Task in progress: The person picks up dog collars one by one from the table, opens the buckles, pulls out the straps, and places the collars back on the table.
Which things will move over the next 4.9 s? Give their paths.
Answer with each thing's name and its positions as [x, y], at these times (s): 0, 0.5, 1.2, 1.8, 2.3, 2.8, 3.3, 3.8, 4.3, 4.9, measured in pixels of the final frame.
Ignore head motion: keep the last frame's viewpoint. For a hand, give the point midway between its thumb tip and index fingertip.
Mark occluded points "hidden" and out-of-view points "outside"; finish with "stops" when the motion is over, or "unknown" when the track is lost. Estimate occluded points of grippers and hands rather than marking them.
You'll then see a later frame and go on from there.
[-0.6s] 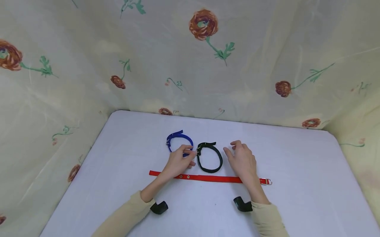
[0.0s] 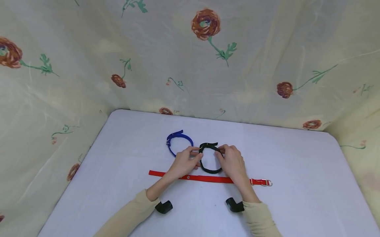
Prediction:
black dog collar: [211, 158] [212, 156] [210, 164] [206, 177] [201, 188] [199, 195] [200, 196] stops
left hand: [208, 149] [209, 147] [205, 151] [201, 161] [196, 172] [196, 176] [199, 181] [203, 185] [202, 184] [197, 179]
right hand: [223, 149] [223, 147] [222, 153] [218, 164] [213, 173] [211, 181] [209, 178] [203, 184] [202, 184] [206, 180]

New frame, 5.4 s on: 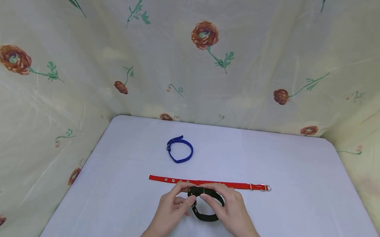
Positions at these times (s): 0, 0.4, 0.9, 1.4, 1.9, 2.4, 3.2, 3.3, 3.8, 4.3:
black dog collar: [205, 201] [204, 201] [205, 201] [207, 202] [201, 197] stops
left hand: [203, 185] [202, 186] [196, 181] [202, 187] [202, 186] [202, 185] [204, 192] stops

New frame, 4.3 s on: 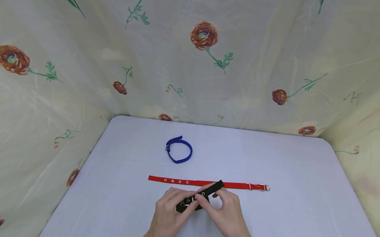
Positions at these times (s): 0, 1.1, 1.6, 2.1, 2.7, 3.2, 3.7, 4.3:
black dog collar: [198, 198] [197, 203] [198, 204] [198, 209] [201, 206] [202, 205] [203, 208] [200, 210]
right hand: [204, 187] [203, 194] [204, 195] [201, 199] [207, 193] [214, 186] [212, 188] [210, 189]

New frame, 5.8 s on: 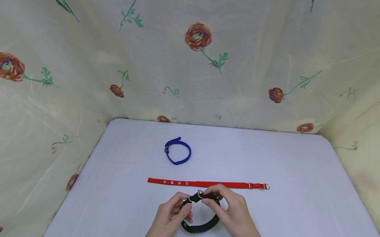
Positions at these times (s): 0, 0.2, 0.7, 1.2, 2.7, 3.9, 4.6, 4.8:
black dog collar: [200, 212] [200, 213] [200, 212] [204, 216] [204, 175] stops
left hand: [200, 195] [200, 195] [200, 195] [187, 186] [161, 166] [163, 168] [167, 151] [171, 147]
right hand: [209, 191] [207, 194] [210, 191] [229, 179] [258, 169] [258, 171] [245, 159] [230, 152]

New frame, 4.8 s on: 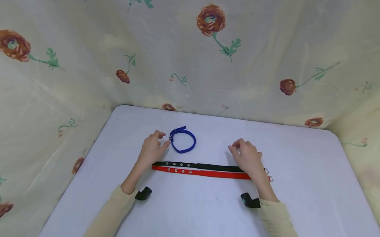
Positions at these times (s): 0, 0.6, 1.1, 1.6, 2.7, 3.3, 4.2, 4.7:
blue dog collar: [182, 140] [182, 140] [182, 140] [183, 139] [188, 165] [192, 182] [199, 188] [203, 191]
left hand: [177, 137] [179, 133] [180, 133] [180, 131] [182, 155] [186, 168] [199, 174] [206, 179]
right hand: [236, 145] [202, 134] [198, 136] [198, 135] [204, 156] [208, 175] [211, 177] [205, 178]

